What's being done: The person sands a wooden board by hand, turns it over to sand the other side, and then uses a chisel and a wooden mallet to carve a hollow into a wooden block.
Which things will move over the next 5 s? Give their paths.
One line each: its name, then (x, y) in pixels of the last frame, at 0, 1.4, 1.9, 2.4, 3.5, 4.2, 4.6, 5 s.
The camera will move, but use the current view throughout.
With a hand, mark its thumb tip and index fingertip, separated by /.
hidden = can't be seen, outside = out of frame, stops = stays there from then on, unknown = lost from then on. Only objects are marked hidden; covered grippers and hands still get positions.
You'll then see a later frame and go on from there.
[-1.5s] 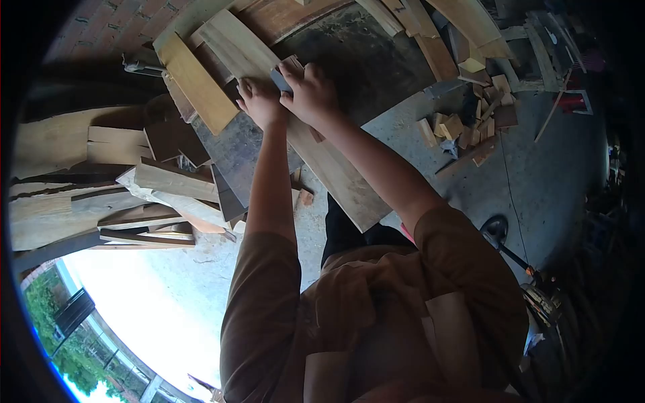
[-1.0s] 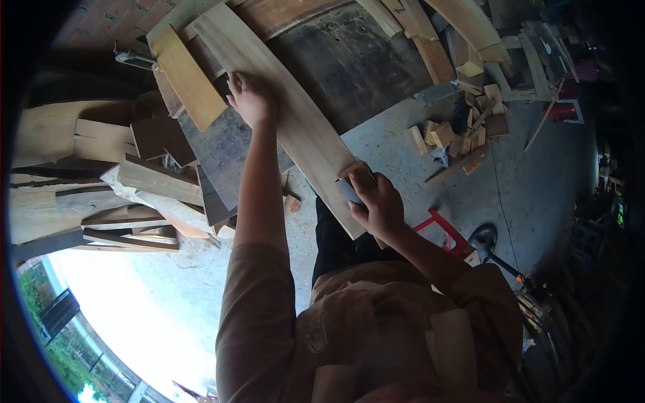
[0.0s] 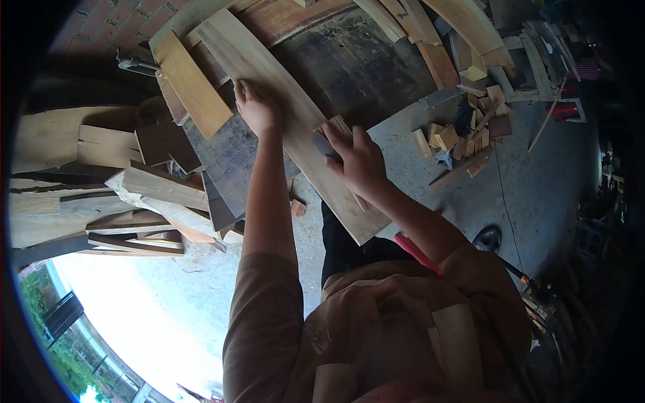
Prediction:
wooden hand plane with dark blade: (344, 157) (298, 82) (288, 82) (246, 40) (313, 157) (221, 67) (270, 126) (218, 30)
long pale wooden board: (294, 120) (282, 104) (273, 99) (269, 91) (291, 119) (287, 101) (286, 88) (282, 79)
left hand: (257, 88)/(243, 79) (257, 92)/(240, 79) (257, 93)/(240, 80) (258, 93)/(241, 79) (349, 205)/(337, 203) (338, 173)/(333, 174) stops
right hand: (332, 161)/(327, 127) (284, 80)/(284, 49) (274, 79)/(271, 50) (230, 42)/(229, 18) (293, 158)/(282, 128) (204, 70)/(202, 44) (257, 130)/(244, 98) (200, 29)/(203, 7)

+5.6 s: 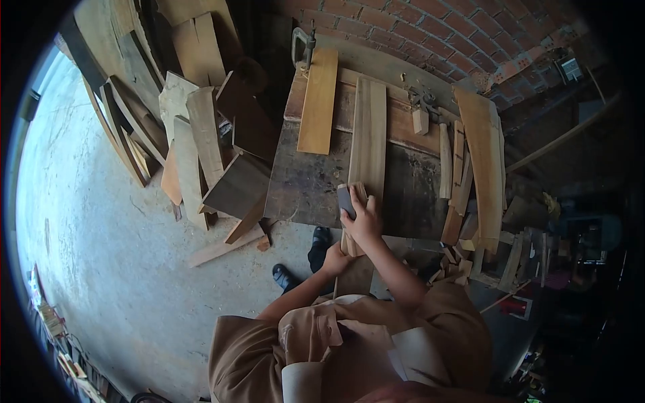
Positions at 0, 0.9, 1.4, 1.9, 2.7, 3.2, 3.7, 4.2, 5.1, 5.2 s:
wooden hand plane with dark blade: (353, 216) (363, 170) (356, 127) (361, 174) (357, 94) (367, 224) (361, 224) (358, 216) (366, 163) (372, 129)
long pale wooden board: (367, 171) (366, 174) (364, 168) (364, 176) (361, 167) (353, 183) (344, 181) (344, 175) (348, 170) (348, 170)
left hand: (359, 251)/(350, 243) (359, 249)/(354, 245) (359, 253)/(352, 244) (359, 251)/(351, 246) (362, 251)/(353, 243) (348, 262)/(340, 255) (339, 261)/(329, 253) (338, 250)/(330, 242) (379, 204)/(349, 169) (384, 165)/(355, 132)
right hand: (343, 212)/(351, 186) (354, 163)/(365, 140) (346, 119)/(356, 100) (349, 167)/(360, 144) (346, 82)/(360, 68) (359, 217)/(373, 195) (351, 215)/(366, 194) (349, 207)/(363, 185) (358, 153)/(373, 135) (364, 117)/(378, 103)

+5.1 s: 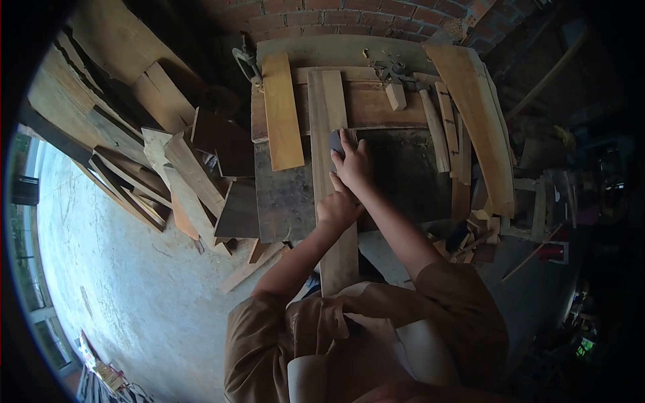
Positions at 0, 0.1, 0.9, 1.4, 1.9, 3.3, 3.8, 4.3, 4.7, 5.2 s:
wooden hand plane with dark blade: (344, 163) (340, 125) (343, 248) (334, 121) (332, 143) (335, 237) (339, 124) (338, 103) (347, 240) (345, 119)
left hand: (368, 203)/(328, 174) (363, 160)/(324, 134) (357, 284)/(326, 257) (353, 151)/(316, 126) (354, 180)/(313, 152) (354, 277)/(317, 246) (357, 163)/(319, 126) (358, 135)/(323, 103) (367, 278)/(328, 247) (369, 155)/(329, 121)
right hand: (332, 156)/(343, 131) (329, 115)/(339, 95) (332, 245)/(340, 222) (322, 113)/(332, 94) (317, 135)/(325, 112) (324, 232)/(332, 207) (327, 114)/(338, 95) (327, 93)/(338, 76) (338, 231)/(348, 208) (334, 110)/(343, 92)

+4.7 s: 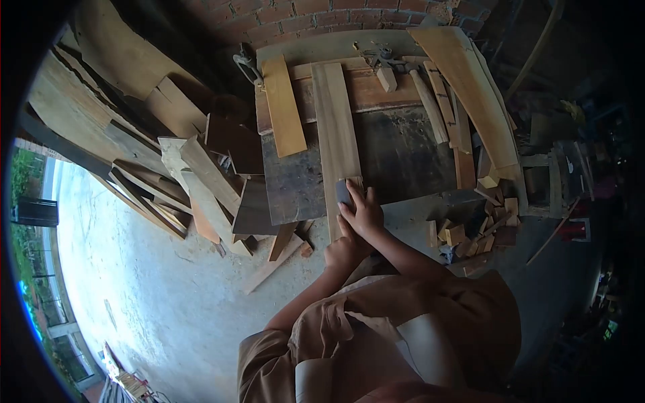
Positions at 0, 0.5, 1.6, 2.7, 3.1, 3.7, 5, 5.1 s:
wooden hand plane with dark blade: (352, 213) (339, 103) (353, 168) (362, 144) (363, 218) (360, 224) (332, 124) (340, 175)
long pale wooden board: (340, 156) (340, 156) (340, 156) (342, 110) (345, 157) (339, 163) (337, 154) (337, 154)
left hand: (376, 250)/(335, 222) (364, 132)/(324, 106) (376, 209)/(340, 172) (339, 158)/(335, 169) (338, 231)/(336, 235) (338, 237)/(336, 241) (358, 153)/(320, 139) (367, 207)/(325, 187)
right hand: (342, 204)/(348, 180) (328, 97)/(334, 80) (343, 163)/(349, 139) (354, 134)/(363, 114) (354, 211)/(361, 186) (349, 217)/(353, 192) (321, 117)/(326, 98) (328, 170)/(330, 146)

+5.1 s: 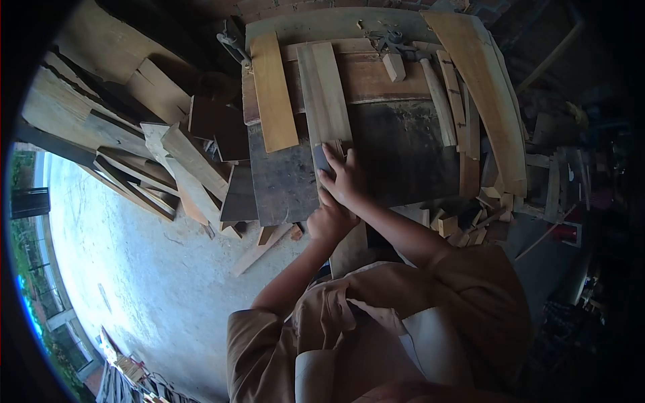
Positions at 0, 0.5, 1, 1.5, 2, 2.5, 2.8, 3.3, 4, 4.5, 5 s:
wooden hand plane with dark blade: (335, 178) (329, 149) (310, 71) (344, 228) (324, 80) (333, 111) (349, 215) (338, 86) (347, 215) (326, 80) (331, 171)
left hand: (363, 214)/(318, 190) (358, 183)/(317, 164) (338, 99)/(301, 86) (363, 259)/(324, 231) (351, 113)/(311, 93) (356, 148)/(318, 126) (364, 248)/(328, 224) (357, 123)/(322, 97) (361, 246)/(327, 221) (351, 115)/(313, 95) (349, 207)/(314, 179)
right hand: (321, 173)/(325, 146) (315, 142)/(321, 115) (298, 63)/(307, 43) (333, 225)/(338, 197) (312, 72)/(319, 53) (320, 103)/(326, 77) (338, 214)/(348, 188) (325, 76)/(336, 57) (336, 211)/(344, 185) (315, 71)/(323, 52) (319, 165)/(325, 138)

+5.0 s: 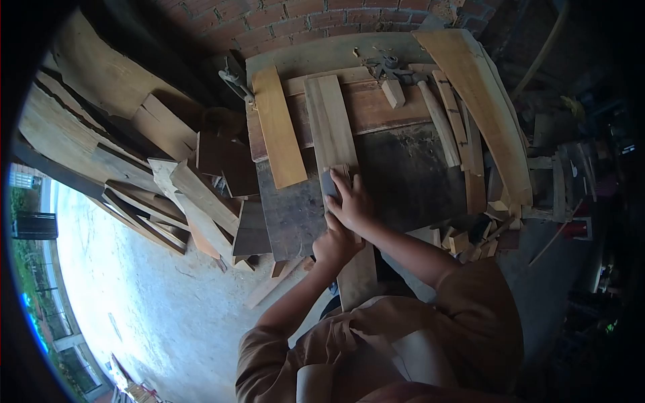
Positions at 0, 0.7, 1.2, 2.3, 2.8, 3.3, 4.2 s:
wooden hand plane with dark blade: (341, 204) (313, 97) (356, 265) (358, 220) (331, 105) (364, 234) (356, 260)
left hand: (361, 238)/(325, 212) (332, 126)/(300, 107) (365, 288)/(334, 272) (370, 260)/(340, 233) (355, 131)/(321, 122) (372, 268)/(344, 244) (367, 289)/(339, 274)
right hand: (329, 199)/(333, 172) (299, 88)/(304, 68) (344, 264)/(347, 236) (347, 220)/(353, 187) (318, 99)/(323, 76) (353, 233)/(361, 201) (346, 263)/(351, 233)

